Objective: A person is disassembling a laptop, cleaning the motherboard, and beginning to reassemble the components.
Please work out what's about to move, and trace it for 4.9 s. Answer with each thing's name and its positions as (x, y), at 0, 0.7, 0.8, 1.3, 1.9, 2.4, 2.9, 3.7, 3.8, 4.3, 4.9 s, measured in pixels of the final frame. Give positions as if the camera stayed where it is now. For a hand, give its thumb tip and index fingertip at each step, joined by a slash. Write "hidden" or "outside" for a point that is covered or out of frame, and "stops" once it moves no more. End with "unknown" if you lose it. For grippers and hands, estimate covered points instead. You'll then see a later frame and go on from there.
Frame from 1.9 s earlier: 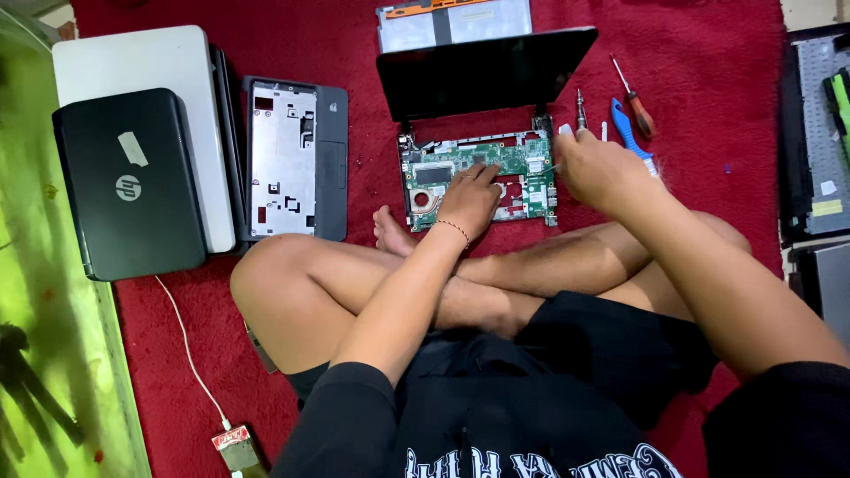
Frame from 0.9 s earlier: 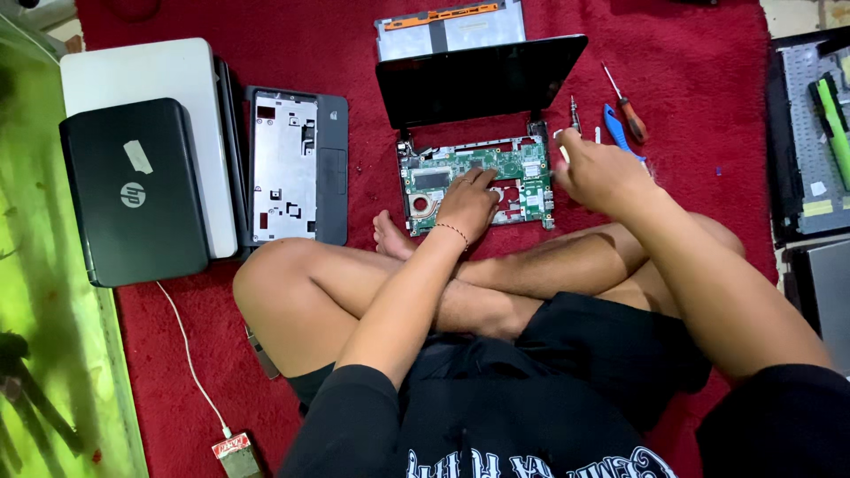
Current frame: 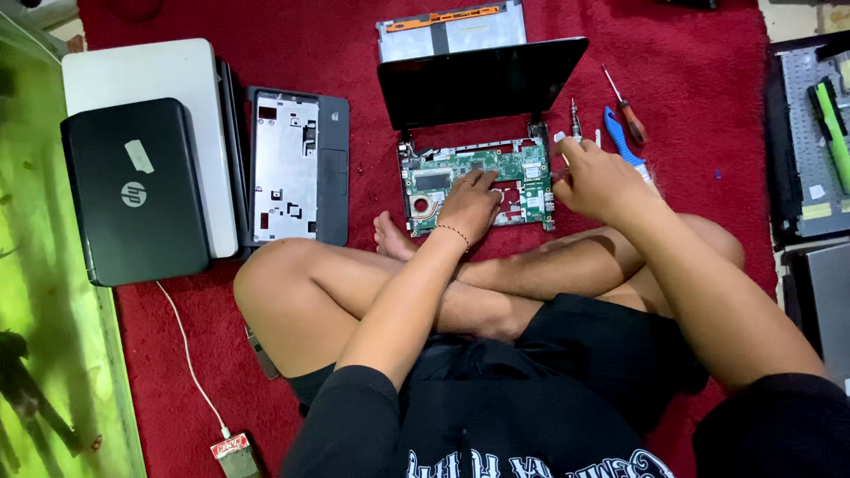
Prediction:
small thin red-handled screwdriver: hidden (555, 181) (550, 183) (533, 184) (564, 157) (550, 146) (547, 146) hidden hidden hidden hidden
left hand: (496, 209)/(497, 202) (500, 203)/(500, 197) (500, 203)/(501, 198) (500, 204)/(500, 199) (499, 202)/(496, 200) (495, 203)/(493, 202) (399, 189)/(392, 187) (390, 175)/(391, 179) (429, 182)/(430, 177) (506, 224)/(500, 188) (507, 224)/(502, 184)
right hand: (561, 180)/(560, 155) (573, 180)/(566, 170) (567, 183)/(560, 173) (549, 187)/(543, 182) (573, 186)/(577, 173) (534, 178)/(556, 173) (526, 182)/(552, 173) (528, 184)/(551, 174) (528, 183)/(550, 174) (528, 184)/(549, 172) (516, 193)/(541, 175)

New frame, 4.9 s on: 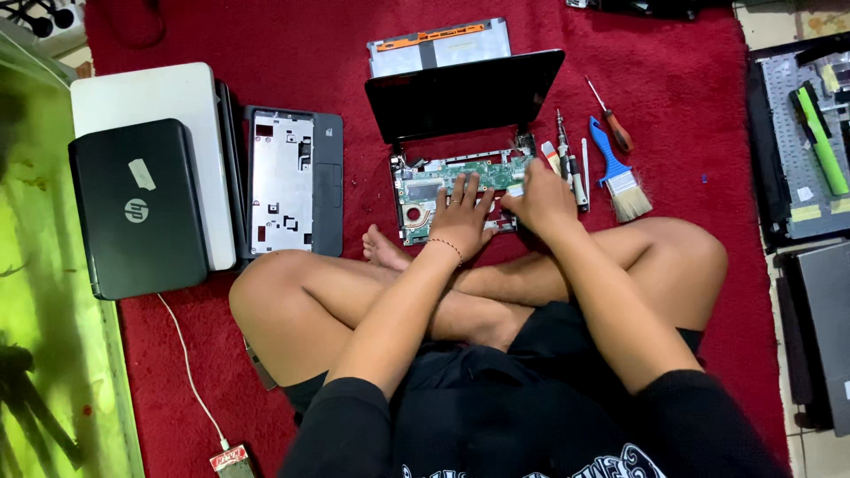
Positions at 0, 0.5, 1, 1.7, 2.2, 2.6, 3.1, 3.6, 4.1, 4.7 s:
flat silver metal tweezers: (586, 171) (586, 171) (586, 171) (586, 171) (586, 171) (586, 171) (587, 146) (505, 168) (512, 155) (517, 151)
small wireless card with white label: (514, 190) (485, 204) (473, 202) (455, 200) (455, 200) (453, 195) (450, 177) (444, 180) (454, 172) (450, 175)
left hand: (496, 230)/(490, 191) (476, 200)/(478, 200) (479, 220)/(474, 209) (452, 203)/(454, 203) (454, 201)/(455, 202) (453, 197)/(454, 196) (445, 183)/(444, 167) (442, 187)/(436, 164) (450, 177)/(450, 154) (445, 182)/(447, 157)
right hand: (503, 200)/(527, 182) (479, 214)/(497, 199) (503, 197)/(512, 189) (490, 230)/(492, 211) (494, 211)/(494, 195) (585, 156)/(586, 144) (592, 170)/(594, 166) (506, 184)/(520, 171) (504, 172)/(519, 165) (503, 164)/(512, 159)

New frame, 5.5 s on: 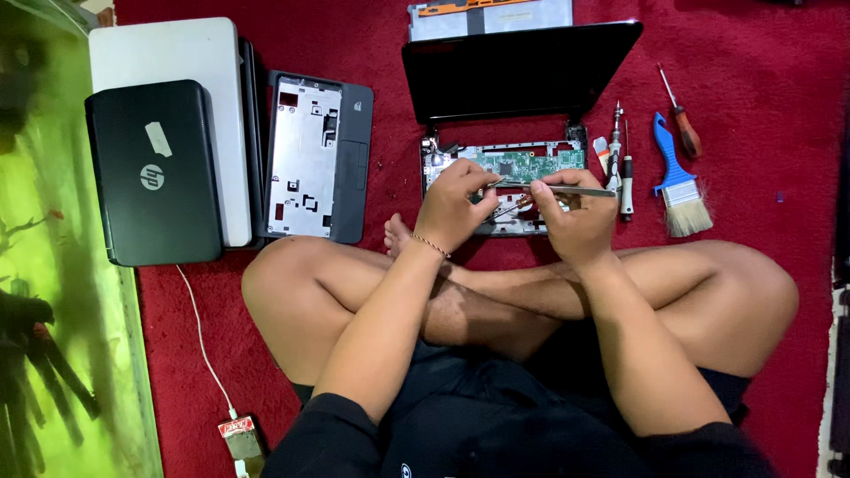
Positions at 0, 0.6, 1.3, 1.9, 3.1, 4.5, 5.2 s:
blue-handled paintbrush: (675, 174) (675, 174) (727, 124) (541, 171) (532, 194) (560, 196) (557, 178)
flat silver metal tweezers: (558, 189) (691, 150) (643, 180) stops
small wireless card with white label: (481, 191) (497, 184) (493, 175) (476, 157) (472, 163) (477, 159) (474, 176)
left hand: (493, 191)/(499, 182) (497, 189)/(499, 176) (489, 177)/(485, 170) (479, 160)/(474, 154) (474, 157)/(480, 145) (467, 162)/(471, 146) (480, 179)/(481, 133)
right hand: (537, 181)/(550, 178) (653, 171)/(666, 172) (693, 145)/(723, 145) (528, 174)/(532, 167) (505, 192)/(526, 185) (533, 187)/(557, 177) (525, 172)/(549, 160)

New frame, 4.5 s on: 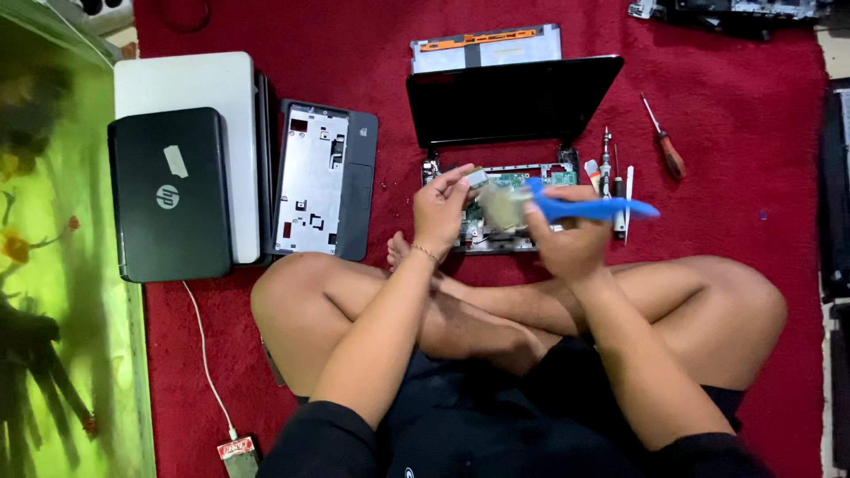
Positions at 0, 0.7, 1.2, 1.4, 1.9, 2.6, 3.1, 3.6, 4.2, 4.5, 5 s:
blue-handled paintbrush: (555, 207) (550, 190) (594, 173) (548, 193) (541, 191) (549, 199) (589, 181) (580, 196) (581, 202) (564, 205) (593, 184)
small wireless card with white label: (475, 178) (473, 193) (489, 196) (473, 203) (473, 200) (487, 189) (495, 197) (491, 193) (490, 190) (483, 189) (472, 189)
left hand: (466, 181)/(470, 166) (479, 196)/(480, 153) (490, 208)/(493, 167) (477, 203)/(480, 162) (478, 199)/(482, 160) (496, 191)/(487, 167) (489, 201)/(492, 198) (484, 198)/(489, 196) (483, 197)/(488, 192) (480, 193)/(486, 193) (474, 191)/(477, 186)
right hand: (529, 202)/(552, 193) (522, 188)/(544, 177) (568, 175)/(594, 164) (535, 199)/(546, 187) (532, 195)/(547, 185) (525, 197)/(549, 186) (566, 176)/(586, 169) (546, 190)/(569, 180) (550, 202)/(573, 188) (533, 206)/(543, 199) (576, 190)/(586, 177)

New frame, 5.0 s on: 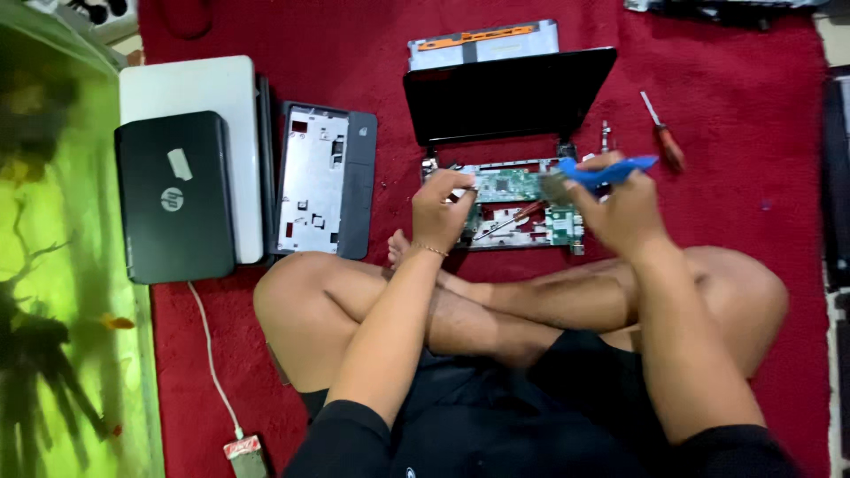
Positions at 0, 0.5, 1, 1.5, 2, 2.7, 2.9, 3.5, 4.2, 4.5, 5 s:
blue-handled paintbrush: (590, 178) (659, 188) (666, 192) stops
small wireless card with white label: (470, 186) (495, 190) (539, 198) (555, 183) (564, 191) stops
left hand: (473, 188)/(474, 183) (490, 195)/(492, 188) (525, 195)/(538, 188) (540, 192)/(542, 177) (545, 216)/(547, 194) (543, 219)/(548, 203) (543, 217)/(547, 203) (544, 222)/(550, 196) (541, 234)/(553, 205) (540, 236)/(555, 202) (536, 242)/(557, 203)
right hand: (573, 184)/(582, 171) (651, 200)/(659, 179) (546, 209)/(545, 189) (558, 197)/(566, 174) (572, 204)/(572, 191) (571, 203)/(572, 192) (569, 202)/(573, 189) (571, 201)/(571, 194) (564, 197)/(562, 187) (565, 205)/(564, 185) (563, 204)/(562, 185)

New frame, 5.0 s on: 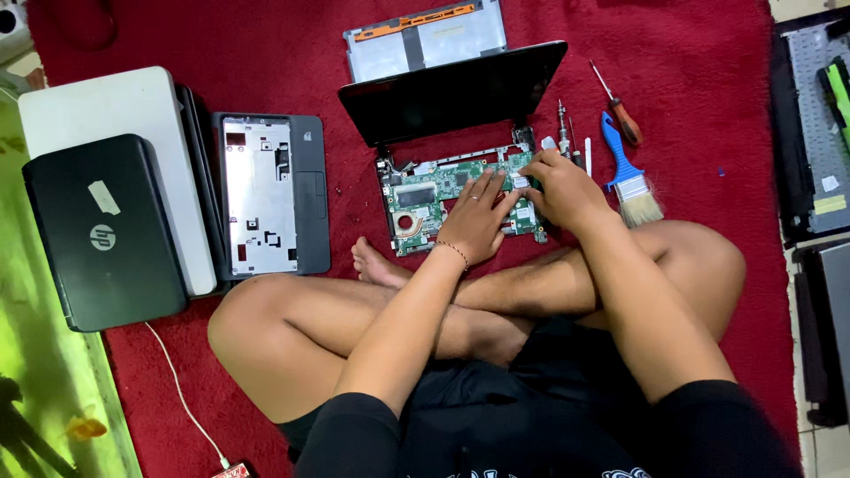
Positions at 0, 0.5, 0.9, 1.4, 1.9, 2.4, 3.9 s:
small thin red-handled screwdriver: hidden hidden hidden (461, 226) (466, 193) (464, 201) (473, 179)
left hand: (502, 234)/(518, 191) (502, 232)/(513, 189) (497, 232)/(514, 189) (367, 196)/(362, 190) (352, 202)/(353, 202) (364, 198)/(366, 199) (426, 178)/(425, 179)
right hand: (525, 192)/(522, 171) (526, 193)/(522, 175) (520, 198)/(517, 174) (484, 218)/(480, 212) (474, 207)/(471, 192) (472, 211)/(468, 199) (485, 192)/(479, 180)

